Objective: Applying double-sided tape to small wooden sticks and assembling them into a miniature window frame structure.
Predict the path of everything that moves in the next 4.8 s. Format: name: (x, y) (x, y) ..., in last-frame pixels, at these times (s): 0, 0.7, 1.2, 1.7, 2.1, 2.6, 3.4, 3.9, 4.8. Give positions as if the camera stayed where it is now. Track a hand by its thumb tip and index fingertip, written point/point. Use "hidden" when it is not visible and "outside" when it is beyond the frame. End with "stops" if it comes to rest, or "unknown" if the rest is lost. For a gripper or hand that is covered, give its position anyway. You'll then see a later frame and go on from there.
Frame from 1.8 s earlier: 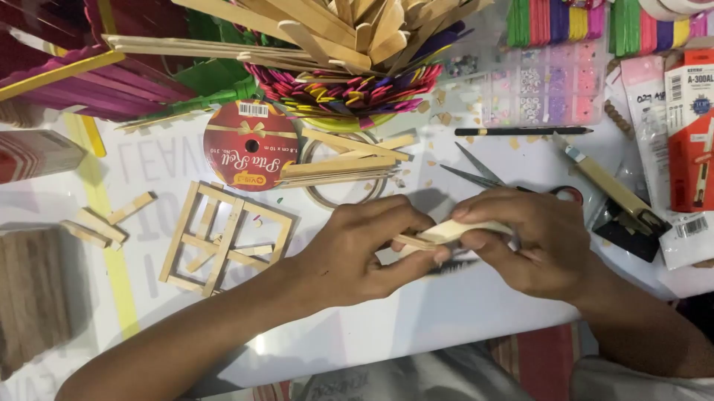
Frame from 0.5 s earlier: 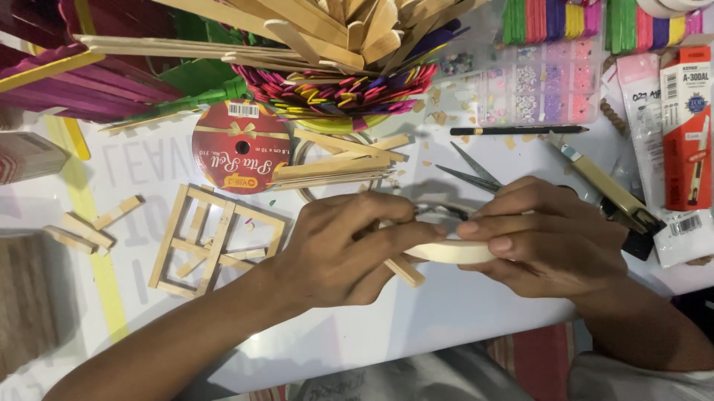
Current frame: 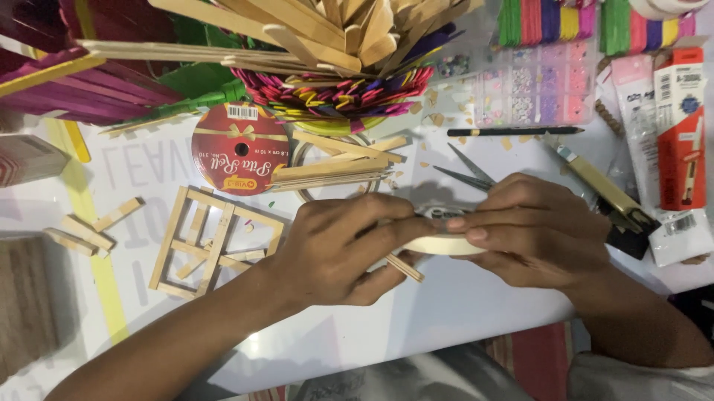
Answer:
cream double-sided tape roll: (444, 237) (439, 214) (420, 213) (433, 214) (438, 199) (421, 207) (402, 230) (392, 236) (385, 272)
small stack of short wooden sticks: (403, 266) (376, 233) (358, 240) (361, 242) (354, 225) (346, 214) (327, 236) (339, 235) (363, 230)
left hand: (408, 243)/(431, 222) (391, 222)/(394, 195) (344, 209)/(368, 202) (382, 225)/(384, 202) (402, 206)/(399, 169) (371, 193)/(378, 176) (398, 240)/(400, 201) (397, 222)/(397, 199) (396, 224)/(404, 221)
right hand: (455, 245)/(468, 233) (433, 235)/(456, 195) (432, 234)/(436, 201) (440, 233)/(436, 188) (460, 219)/(464, 186) (463, 244)/(469, 198) (435, 254)/(451, 196) (427, 261)/(442, 226) (438, 273)/(446, 256)

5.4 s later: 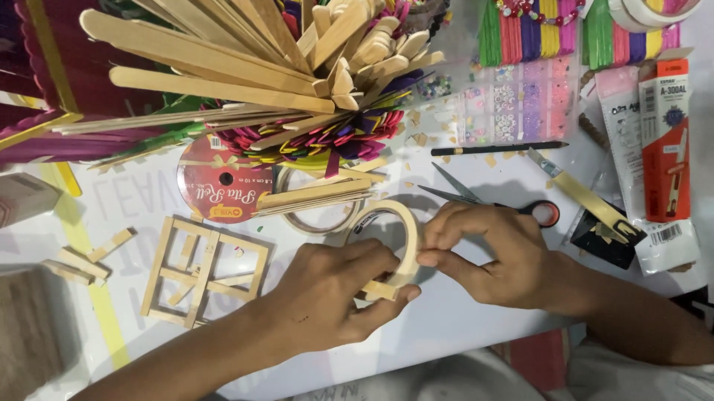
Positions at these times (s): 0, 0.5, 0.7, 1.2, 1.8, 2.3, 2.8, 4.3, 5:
cream double-sided tape roll: (379, 245) (380, 244) (379, 245) (378, 242) (372, 247) (373, 247) (373, 253) (506, 102) (504, 102)
small stack of short wooden sticks: (378, 291) (374, 287) (373, 288) (376, 282) (384, 282) (386, 278) (385, 295) (387, 237) (404, 273)
left hand: (412, 290)/(388, 279) (410, 286)/(383, 273) (408, 283)/(389, 272) (402, 273)/(386, 268) (403, 272)/(384, 271) (389, 278)/(393, 267) (388, 294)/(387, 285) (375, 244)/(405, 249) (408, 274)/(423, 240)
right hand: (424, 259)/(445, 238) (456, 232)/(447, 196) (413, 268)/(409, 235) (422, 268)/(424, 252) (415, 269)/(407, 232) (423, 250)/(423, 254) (424, 277)/(420, 267) (481, 155)/(487, 158) (445, 202)/(443, 190)

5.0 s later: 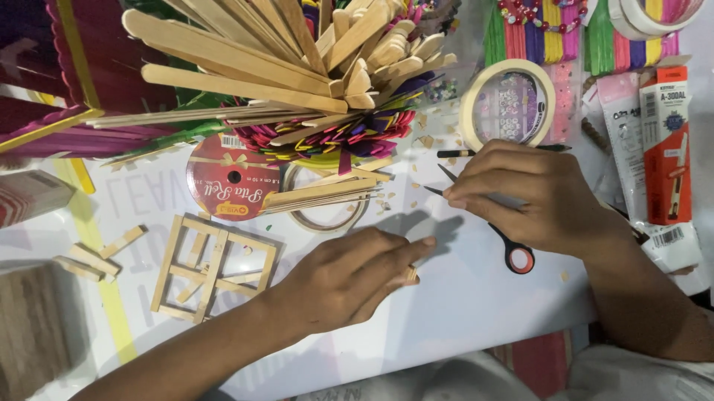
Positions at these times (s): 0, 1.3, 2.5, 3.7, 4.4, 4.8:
small stack of short wooden sticks: (409, 274) (416, 274) (373, 254) (409, 247) (413, 253) (414, 254)
left hand: (413, 275)/(427, 241) (414, 292)/(424, 273) (402, 259)/(400, 256) (396, 254)/(404, 245) (401, 259)/(413, 256) (403, 260)/(417, 259)
right hand: (449, 205)/(447, 193) (433, 303)/(444, 265) (424, 266)/(417, 242) (432, 248)/(428, 241) stops

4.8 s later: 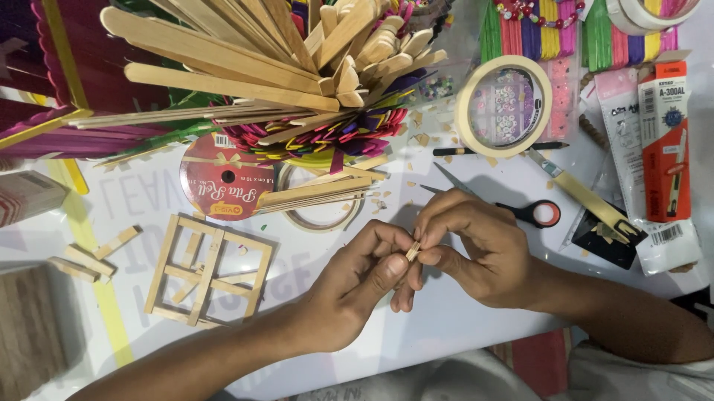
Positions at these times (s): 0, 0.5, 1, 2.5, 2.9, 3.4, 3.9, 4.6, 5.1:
small stack of short wooden sticks: (411, 254) (411, 253) (414, 256) (418, 280) (419, 273) (408, 272) (417, 274) (422, 279) (415, 266)
left hand: (399, 261)/(415, 259) (400, 261)/(411, 257) (403, 263)/(413, 262) (392, 275)/(407, 284) (406, 270)/(401, 278) (404, 281)/(400, 272) (408, 284)/(408, 279) (413, 285)/(423, 290) (400, 274)/(405, 267)
right hand: (425, 251)/(425, 243) (419, 248)/(425, 241) (423, 252)/(425, 238) (431, 280)/(415, 260) (429, 277)/(428, 256) (430, 274)/(433, 256) (431, 275)/(433, 259) (435, 280)/(440, 265) (427, 271)/(439, 258)

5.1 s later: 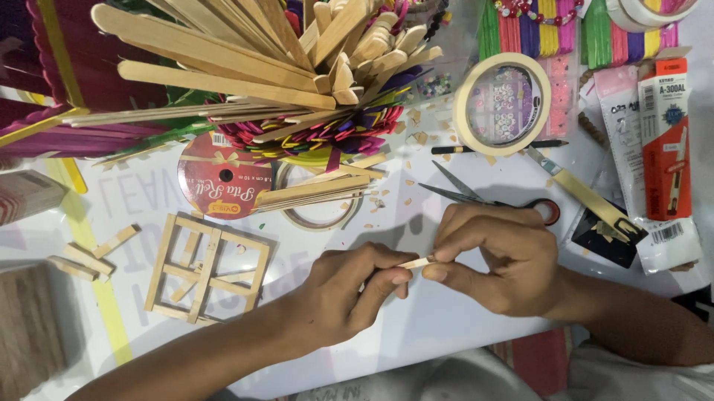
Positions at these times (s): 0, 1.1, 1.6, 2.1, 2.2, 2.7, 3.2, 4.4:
small stack of short wooden sticks: (413, 265) (385, 228) (409, 253) (411, 260) (410, 259) (405, 266) (414, 260) (415, 263)
left hand: (397, 273)/(402, 266) (379, 239)/(371, 240) (386, 258)/(408, 253) (387, 263)/(406, 252) (386, 263)/(405, 252) (401, 277)/(407, 252) (397, 269)/(401, 259) (398, 265)/(392, 268)
right hand: (424, 270)/(436, 257) (424, 285)/(436, 272) (424, 265)/(431, 252) (425, 271)/(432, 255) (427, 270)/(433, 254) (427, 271)/(435, 255) (425, 269)/(432, 257) (425, 271)/(430, 256)

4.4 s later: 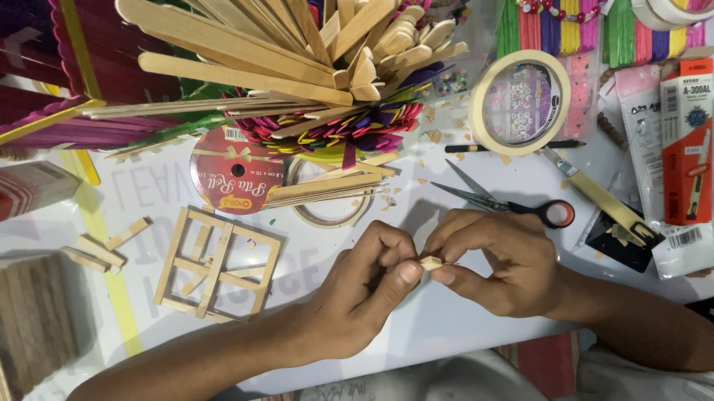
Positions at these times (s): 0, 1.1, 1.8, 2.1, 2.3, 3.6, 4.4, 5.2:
small stack of short wooden sticks: (427, 264) (434, 287) (434, 287) (434, 286) (436, 289) (431, 283) (428, 271) (427, 270)
left hand: (411, 266)/(404, 268) (419, 285)/(404, 289) (415, 284)/(406, 289) (415, 283)/(405, 288) (418, 284)/(408, 290) (413, 291)/(412, 284) (406, 270)/(402, 285) (409, 269)/(399, 283)
right hand: (438, 272)/(443, 257) (429, 301)/(433, 274) (431, 295)/(431, 270) (432, 297)/(428, 256) (432, 299)/(432, 274) (440, 280)/(439, 266) (435, 279)/(446, 261) (441, 273)/(424, 238)

